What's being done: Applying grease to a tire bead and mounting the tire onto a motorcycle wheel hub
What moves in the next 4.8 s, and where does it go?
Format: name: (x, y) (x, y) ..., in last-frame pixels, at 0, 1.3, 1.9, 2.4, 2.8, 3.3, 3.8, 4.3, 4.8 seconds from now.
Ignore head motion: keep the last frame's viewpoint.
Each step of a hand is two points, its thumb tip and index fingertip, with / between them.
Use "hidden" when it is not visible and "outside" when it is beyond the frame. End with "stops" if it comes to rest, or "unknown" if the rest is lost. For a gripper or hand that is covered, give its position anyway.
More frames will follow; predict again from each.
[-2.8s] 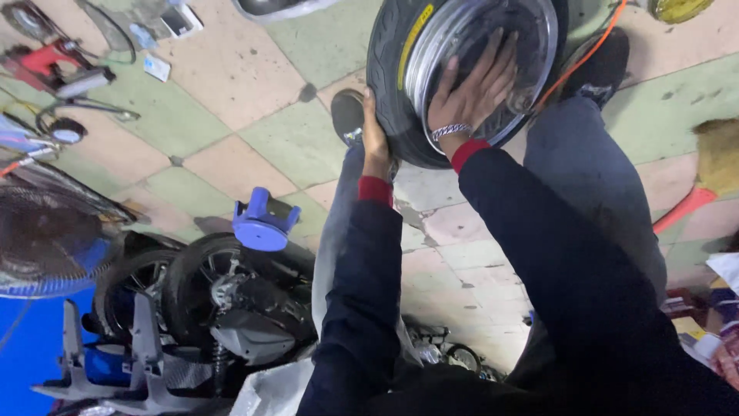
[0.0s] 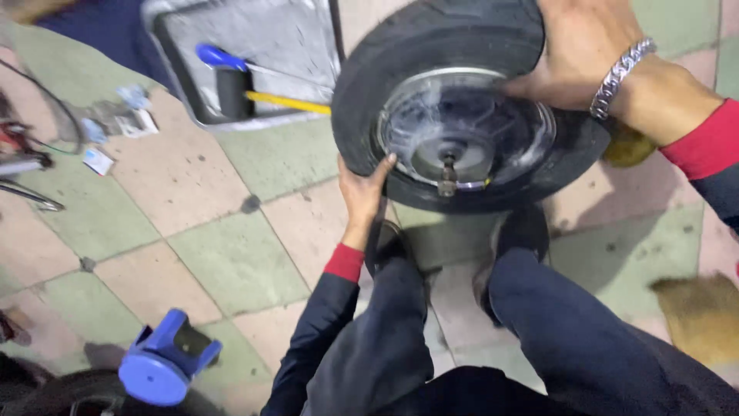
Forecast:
motorcycle wheel with black tire: (464, 110) (479, 116) (495, 104) (504, 110) (501, 171) (471, 196) (466, 136) (470, 148) (470, 148)
left hand: (391, 160)/(357, 147) (471, 156)/(487, 125) (414, 71)/outside (434, 82)/outside (435, 165)/(413, 86) (421, 169)/(400, 118) (416, 88)/(398, 10) outside outside
right hand: (501, 85)/(526, 2) (484, 62)/outside (548, 76)/outside (531, 79)/outside (530, 160)/(599, 73) (517, 164)/(572, 117) (526, 87)/outside (706, 146)/outside (606, 182)/(681, 144)

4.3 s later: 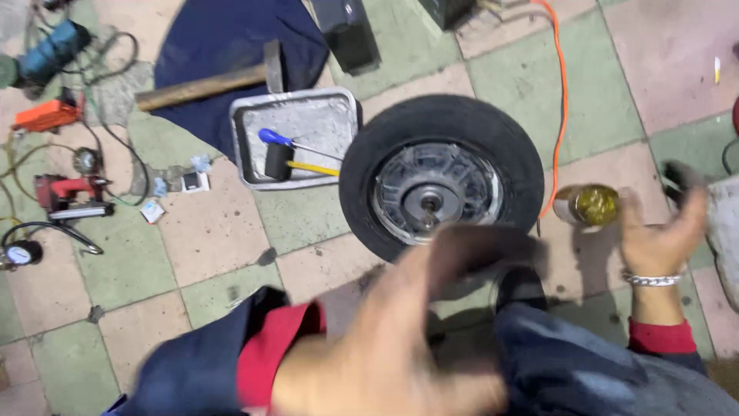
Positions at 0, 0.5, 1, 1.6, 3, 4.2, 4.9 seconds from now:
jar of yellow grease: (588, 205) (588, 205) (604, 200) (471, 223) (487, 227) stops
left hand: (495, 327)/(520, 245) (671, 371)/(695, 333) (438, 233)/(446, 205) (413, 241)/(408, 214) (361, 255)/(380, 230) (378, 269)/(383, 238) (364, 250)/(375, 226)
right hand: (621, 191)/(664, 165) (576, 246)/(626, 213) (566, 207)/(632, 188) (453, 245)/(478, 195) (466, 243)/(495, 200) (468, 246)/(494, 202) (464, 247)/(488, 203)

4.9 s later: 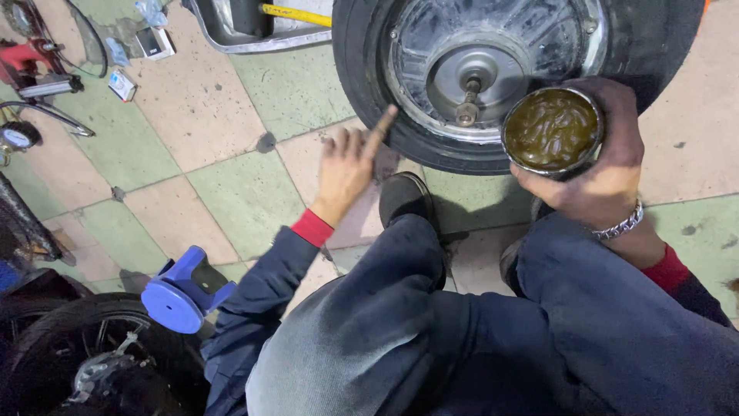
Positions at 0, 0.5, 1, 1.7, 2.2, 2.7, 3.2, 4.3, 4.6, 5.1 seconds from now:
jar of yellow grease: (553, 133) (550, 135) (532, 143) (524, 149) (511, 160) (511, 158) (512, 157) (515, 156) (515, 155) (507, 162)
left hand: (376, 141)/(390, 111) (359, 128)/(380, 96) (395, 153)/(405, 113) (419, 186)/(422, 164) (459, 210)/(494, 157) (375, 88)/(387, 30) (363, 132)/(377, 99) (319, 51)/(376, 12) (340, 100)/(363, 63) (361, 138)/(390, 104)
right hand: (515, 157)/(575, 89) (512, 161)/(570, 92) (500, 171)/(552, 100) (495, 173)/(543, 109) (494, 186)/(525, 121) (495, 175)/(527, 119) (497, 174)/(527, 117) (501, 177)/(533, 117) (496, 174)/(532, 115) (493, 184)/(521, 123)

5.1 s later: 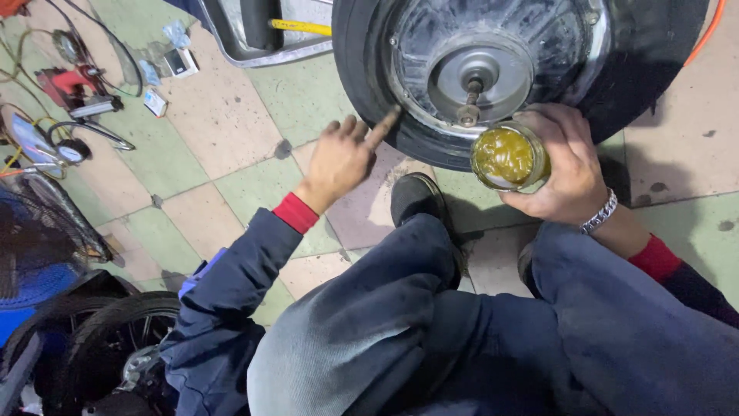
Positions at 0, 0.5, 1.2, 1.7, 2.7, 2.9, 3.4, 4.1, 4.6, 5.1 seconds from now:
jar of yellow grease: (510, 158) (513, 161) (509, 162) (509, 162) (518, 158) (515, 164) (527, 170) (527, 168) (522, 165) (585, 164)
left hand: (367, 139)/(393, 105) (347, 20)/outside (332, 87)/(368, 40) (325, 91)/(368, 46) (357, 46)/(405, 17) (361, 119)/(386, 91) (402, 168)/(409, 124) (461, 202)/(465, 178) (512, 202)/(513, 150) (455, 177)/(465, 150)
right hand: (497, 181)/(522, 118) (504, 187)/(526, 122) (499, 185)/(518, 123) (498, 189)/(521, 123) (507, 181)/(529, 124) (503, 183)/(521, 128) (511, 202)/(531, 133) (505, 193)/(543, 132) (493, 190)/(535, 130) (542, 178)/(612, 121)

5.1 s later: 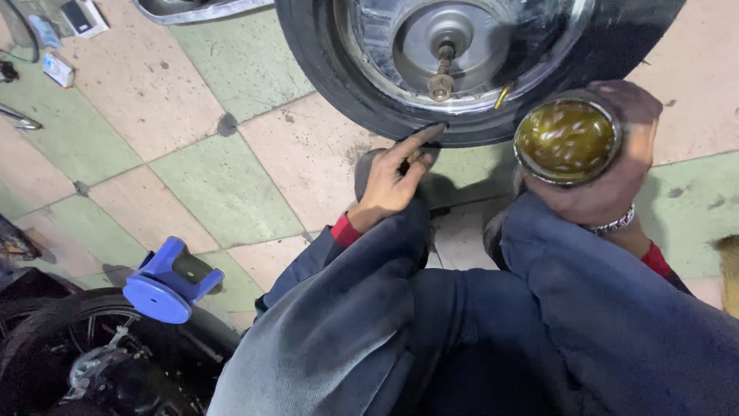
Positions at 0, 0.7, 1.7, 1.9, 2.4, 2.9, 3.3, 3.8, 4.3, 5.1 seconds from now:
jar of yellow grease: (567, 141) (564, 141) (560, 165) (565, 183) (579, 196) (576, 184) (575, 183) (574, 184) (579, 182) (582, 177)
left hand: (427, 156)/(438, 125) (399, 160)/(403, 119) (400, 165)/(394, 128) (415, 162)/(402, 131) (453, 161)/(446, 119) (471, 159)/(448, 121) (484, 160)/(458, 118) (495, 158)/(481, 119) (417, 142)/(395, 113) (404, 140)/(409, 100)
right hand: (522, 157)/(598, 93) (521, 162)/(594, 94) (566, 217)/(558, 123) (562, 214)/(552, 138) (574, 227)/(573, 153) (575, 220)/(571, 146) (573, 213)/(567, 144) (572, 215)/(565, 146) (575, 212)/(574, 144) (580, 209)/(577, 141)

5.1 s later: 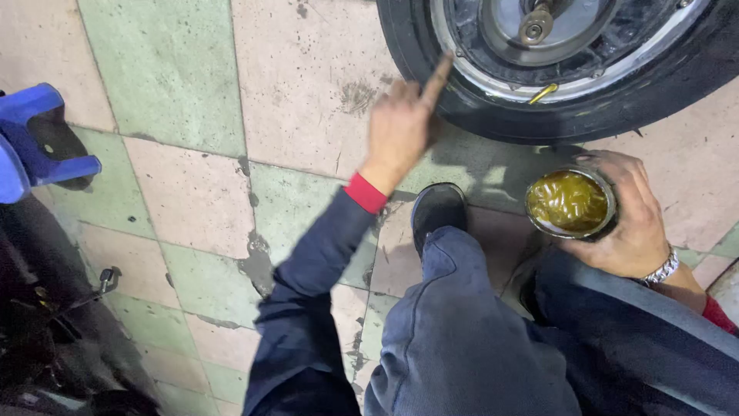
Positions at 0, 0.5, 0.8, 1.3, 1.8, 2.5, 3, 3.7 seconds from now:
left hand: (410, 102)/(446, 55) (462, 145)/(473, 96) (497, 161)/(493, 111) (508, 158)/(511, 104) (496, 156)/(488, 108) (467, 139)/(463, 91) (469, 138)/(468, 84) (504, 161)/(514, 111)

